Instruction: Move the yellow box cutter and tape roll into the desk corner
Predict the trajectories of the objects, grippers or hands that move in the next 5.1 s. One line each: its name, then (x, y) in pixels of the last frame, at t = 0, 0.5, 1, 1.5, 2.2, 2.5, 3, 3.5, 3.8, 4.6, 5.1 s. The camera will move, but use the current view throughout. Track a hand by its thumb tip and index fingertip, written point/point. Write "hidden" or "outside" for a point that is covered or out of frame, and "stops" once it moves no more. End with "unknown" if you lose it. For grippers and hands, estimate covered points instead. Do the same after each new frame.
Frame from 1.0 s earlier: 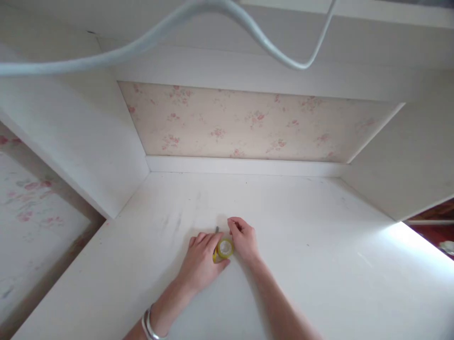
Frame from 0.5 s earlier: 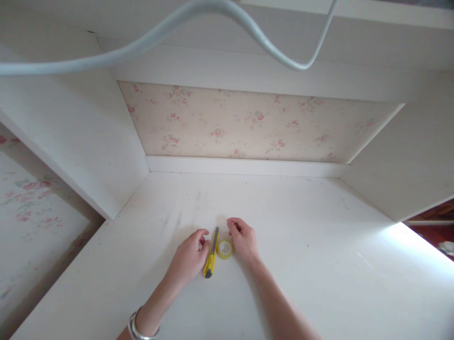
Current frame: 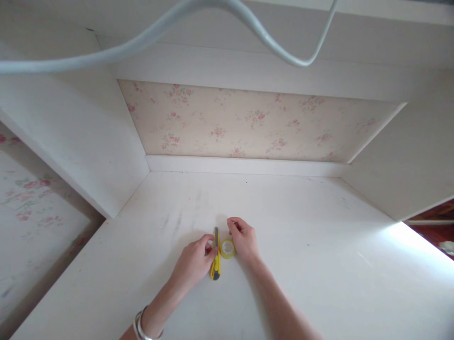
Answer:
yellow box cutter: (216, 255) (216, 256) (216, 256) (216, 256) (216, 256) (216, 256) (216, 256) (216, 256) (216, 256) (276, 236) (299, 245)
yellow tape roll: (228, 247) (228, 247) (228, 247) (228, 247) (228, 247) (227, 247) (284, 235) (319, 245) stops
yellow tape roll: (228, 250) (228, 250) (228, 250) (228, 250) (228, 250) (226, 251) (283, 238) (318, 248) stops
left hand: (216, 248)/(217, 242) (212, 243)/(213, 247) (212, 245)/(213, 253) stops
right hand: (231, 221)/(227, 222) (231, 221)/(227, 222) (230, 221)/(227, 223) (230, 222)/(226, 223) (234, 258)/(232, 235) (228, 258)/(227, 235) (281, 239)/(290, 226) (314, 246)/(324, 234) (315, 252)/(327, 240) (278, 243)/(274, 233) (296, 248)/(297, 238)

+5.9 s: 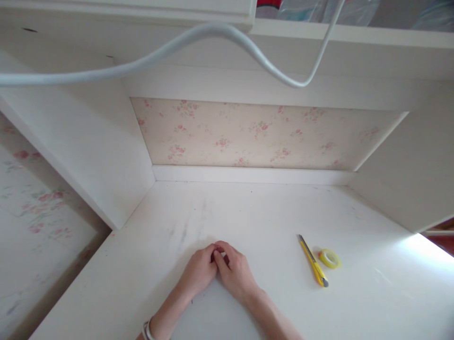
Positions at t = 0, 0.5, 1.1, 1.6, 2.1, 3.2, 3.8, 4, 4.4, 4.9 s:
right hand: (219, 253)/(213, 248) (216, 256)/(213, 264) (216, 257)/(212, 267) stops

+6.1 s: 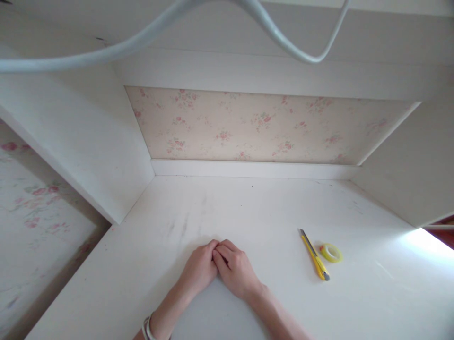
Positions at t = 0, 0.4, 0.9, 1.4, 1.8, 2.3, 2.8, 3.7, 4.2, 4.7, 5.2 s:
yellow box cutter: (314, 255) (314, 255) (314, 256) (212, 243) (198, 226) (192, 227) (194, 224) (172, 211) stops
yellow tape roll: (332, 252) (332, 252) (325, 255) (222, 242) (217, 237) (213, 244) (203, 238) (174, 225) (172, 222) (167, 216) (173, 207)
yellow tape roll: (331, 255) (331, 255) (325, 258) (223, 244) (218, 239) (212, 246) (202, 239) (173, 226) (170, 224) (166, 218) (166, 219)
left hand: (214, 256)/(224, 249) (220, 251)/(224, 251) (222, 255)/(225, 255) (221, 254)/(222, 242) (196, 238)/(205, 230) (216, 243)/(214, 234) (205, 242)/(207, 232) (174, 230)/(177, 221) (173, 228)/(175, 220) (170, 224)/(172, 215) (169, 217)/(168, 208)
right hand: (218, 252)/(213, 262) (246, 249)/(236, 247) (328, 261)/(318, 246) (228, 248)/(222, 233) (224, 247)/(223, 230) (225, 254)/(218, 234) (223, 255)/(215, 239) stops

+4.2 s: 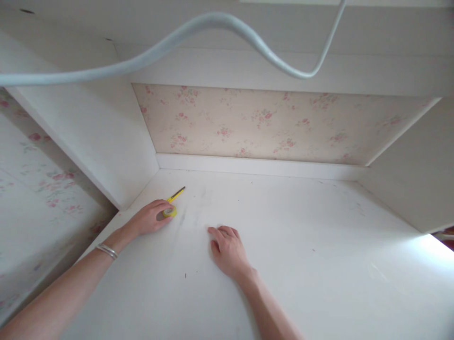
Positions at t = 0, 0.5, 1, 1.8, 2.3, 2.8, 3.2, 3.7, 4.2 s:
yellow tape roll: (170, 211) (166, 205) (172, 197) (179, 188) (180, 187) (178, 184) (174, 183) stops
yellow tape roll: (170, 213) (167, 208) (167, 209) (167, 209) (167, 209) (170, 201) stops
left hand: (171, 217)/(174, 210) (169, 213)/(171, 205) (168, 207)/(169, 198) (175, 190)/(179, 185) (169, 204)/(181, 190) (173, 199)/(180, 186) (172, 197)/(176, 183) (233, 243)/(241, 235) (234, 247)/(243, 242)

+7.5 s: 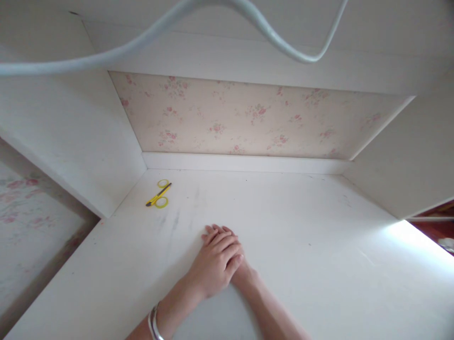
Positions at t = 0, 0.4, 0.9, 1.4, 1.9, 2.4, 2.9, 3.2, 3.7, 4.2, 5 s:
left hand: (240, 253)/(247, 243) (236, 252)/(243, 246) (235, 251)/(242, 246) (235, 252)/(242, 248) (235, 251)/(242, 248) (235, 252)/(242, 249) (235, 253)/(242, 249) (235, 252)/(242, 249) (236, 252)/(242, 248) (223, 240)/(231, 236) (169, 202)/(171, 192)
right hand: (210, 249)/(203, 244) (206, 253)/(196, 251) (214, 252)/(201, 248) (213, 258)/(199, 258) (220, 255)/(208, 257) unknown

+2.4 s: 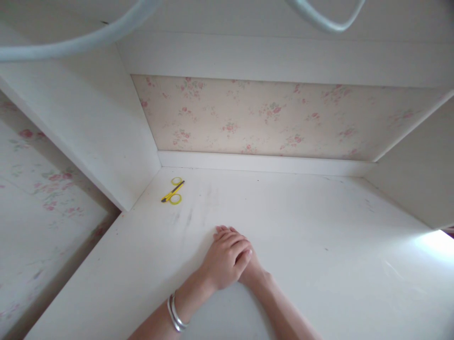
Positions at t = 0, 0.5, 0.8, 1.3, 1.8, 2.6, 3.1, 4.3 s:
yellow box cutter: (172, 192) (172, 192) (172, 192) (172, 192) (172, 192) (181, 190) (229, 233) (233, 240)
yellow tape roll: (177, 180) (177, 180) (177, 180) (177, 180) (177, 180) (179, 185) (220, 223) (244, 250)
yellow tape roll: (175, 198) (175, 198) (175, 198) (175, 198) (175, 198) (181, 200) (236, 247) (242, 252)
left hand: (249, 251)/(255, 248) (249, 252)/(256, 249) (249, 251)/(256, 248) (250, 251)/(256, 248) (237, 239)/(245, 234) (183, 199)/(184, 189) (232, 243)/(230, 225) (242, 259)/(245, 236)

